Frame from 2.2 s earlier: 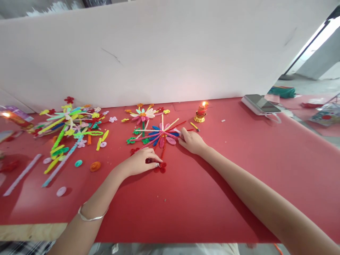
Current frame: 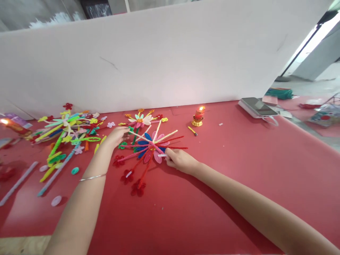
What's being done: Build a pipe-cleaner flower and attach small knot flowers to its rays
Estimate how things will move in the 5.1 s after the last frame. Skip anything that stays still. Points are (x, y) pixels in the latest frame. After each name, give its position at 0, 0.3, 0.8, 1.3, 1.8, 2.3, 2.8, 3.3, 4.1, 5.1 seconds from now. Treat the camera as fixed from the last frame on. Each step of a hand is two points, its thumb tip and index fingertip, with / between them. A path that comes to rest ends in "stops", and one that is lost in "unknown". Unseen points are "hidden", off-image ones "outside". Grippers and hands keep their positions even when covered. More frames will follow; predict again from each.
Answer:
pink and blue pipe-cleaner flower with rays: (152, 145) (158, 149) (173, 154) (173, 156) (176, 151) (176, 150) (177, 150) (176, 149) (176, 149) (166, 146)
small green knot flower: (131, 130) (135, 131) (146, 137) (141, 146) (143, 151) (143, 154) (143, 153) (144, 154) (144, 153) (140, 138)
short translucent glue stick: (163, 155) (167, 160) (186, 169) (188, 165) (194, 152) (196, 149) (197, 147) (196, 147) (195, 148) (183, 149)
left hand: (131, 130)/(131, 130) (134, 131)/(134, 130) (143, 137)/(142, 136) (139, 145)/(142, 140) (140, 152)/(146, 148) (143, 152)/(146, 151) (142, 149)/(143, 148) (148, 159)/(146, 157) (149, 160)/(145, 161) (144, 139)/(139, 135)
right hand: (170, 159)/(170, 161) (177, 164)/(174, 165) (196, 171)/(195, 173) (197, 167)/(197, 169) (199, 156)/(201, 159) (198, 151)/(203, 156) (198, 151)/(205, 155) (199, 151)/(204, 155) (198, 152)/(202, 155) (186, 152)/(185, 151)

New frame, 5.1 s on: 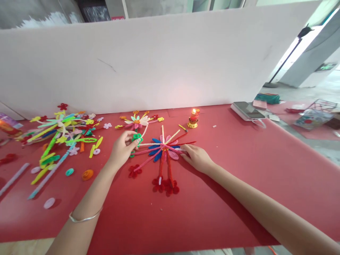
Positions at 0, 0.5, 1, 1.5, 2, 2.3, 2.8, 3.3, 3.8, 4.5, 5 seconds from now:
small green knot flower: (138, 138) (151, 149) (168, 163) (140, 138) (134, 135) stops
short translucent glue stick: (179, 149) (178, 140) (171, 151) (185, 134) (173, 146) (165, 163) (167, 157) (169, 153) (160, 163) stops
left hand: (141, 139)/(137, 136) (153, 151)/(151, 150) (171, 165)/(171, 164) (141, 138)/(140, 137) (134, 135)/(132, 135) stops
right hand: (183, 153)/(181, 152) (182, 144)/(178, 143) (178, 155)/(173, 153) (188, 141)/(183, 141) (180, 151)/(175, 149) (174, 163)/(169, 163) (176, 159)/(171, 158) (176, 156)/(173, 157) (170, 164)/(163, 162) stops

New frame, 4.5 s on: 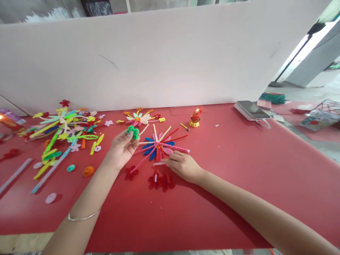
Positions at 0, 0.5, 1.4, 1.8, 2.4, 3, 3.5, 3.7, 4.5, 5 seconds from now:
small green knot flower: (133, 132) (133, 132) (132, 132) (135, 134) (145, 140) (152, 146) (154, 149) stops
short translucent glue stick: (159, 164) (160, 163) (161, 166) (162, 163) (169, 152) (172, 152) (173, 150) stops
left hand: (133, 132)/(133, 132) (133, 132)/(132, 132) (133, 131)/(131, 131) (136, 133)/(134, 132) (145, 140)/(145, 138) (153, 146)/(152, 147) (154, 149)/(154, 151) stops
right hand: (169, 163)/(161, 162) (170, 164)/(162, 162) (173, 161)/(164, 163) (174, 161)/(166, 163) (175, 156)/(172, 156) (174, 156)/(177, 156) (175, 154)/(178, 155) (175, 154)/(178, 156) (176, 153)/(172, 154) (178, 153)/(175, 158)

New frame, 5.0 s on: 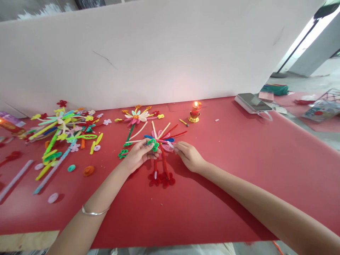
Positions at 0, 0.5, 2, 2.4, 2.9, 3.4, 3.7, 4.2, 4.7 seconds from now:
short translucent glue stick: (171, 145) (169, 147) (167, 152) (168, 152) (168, 153) (169, 151) (168, 151) (168, 155) (167, 156)
right hand: (177, 149)/(175, 154) (177, 152)/(172, 155) (172, 156)/(173, 155) (173, 156)/(175, 156) (175, 156)/(177, 155) (175, 156)/(178, 155) (176, 157)/(179, 158) (174, 159)/(178, 161) (173, 160)/(178, 162)

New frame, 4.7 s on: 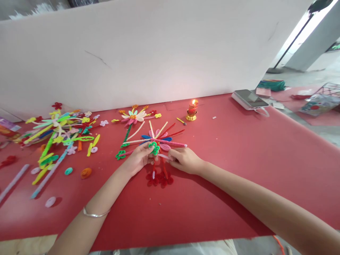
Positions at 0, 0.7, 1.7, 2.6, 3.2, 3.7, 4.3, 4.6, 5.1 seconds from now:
right hand: (170, 160)/(175, 162) (169, 161)/(173, 163) (171, 154)/(166, 153) (167, 157)/(170, 156) (166, 163)/(172, 157) (167, 159)/(169, 157) (167, 159)/(168, 156) (168, 158)/(164, 154) (166, 160)/(171, 157)

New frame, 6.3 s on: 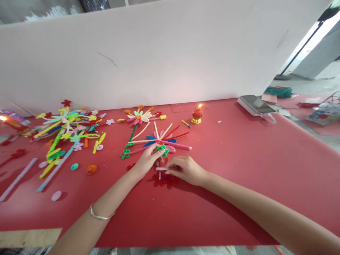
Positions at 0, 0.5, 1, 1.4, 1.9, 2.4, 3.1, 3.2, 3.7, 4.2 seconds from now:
small green knot flower: (163, 150) (166, 153) (167, 154) (167, 153) (166, 153) (168, 154) (168, 155) (168, 155) (165, 153) (164, 151)
short translucent glue stick: (161, 169) (161, 170) (161, 170) (161, 169) (161, 172) (162, 170) (161, 171) (161, 171) (167, 163) (175, 150)
left hand: (165, 150)/(163, 152) (169, 153)/(166, 155) (168, 154)/(167, 155) (169, 153)/(166, 155) (169, 153)/(166, 155) (170, 155)/(167, 156) (171, 155)/(168, 157) (171, 155)/(168, 157) (168, 152)/(165, 154) (166, 151)/(163, 152)
right hand: (167, 173)/(166, 171) (168, 173)/(166, 172) (168, 173)/(166, 172) (168, 173)/(166, 172) (168, 173)/(166, 173) (169, 173)/(168, 172) (169, 173)/(168, 173) (170, 172)/(169, 173) (174, 165)/(170, 166) (178, 153)/(180, 154)

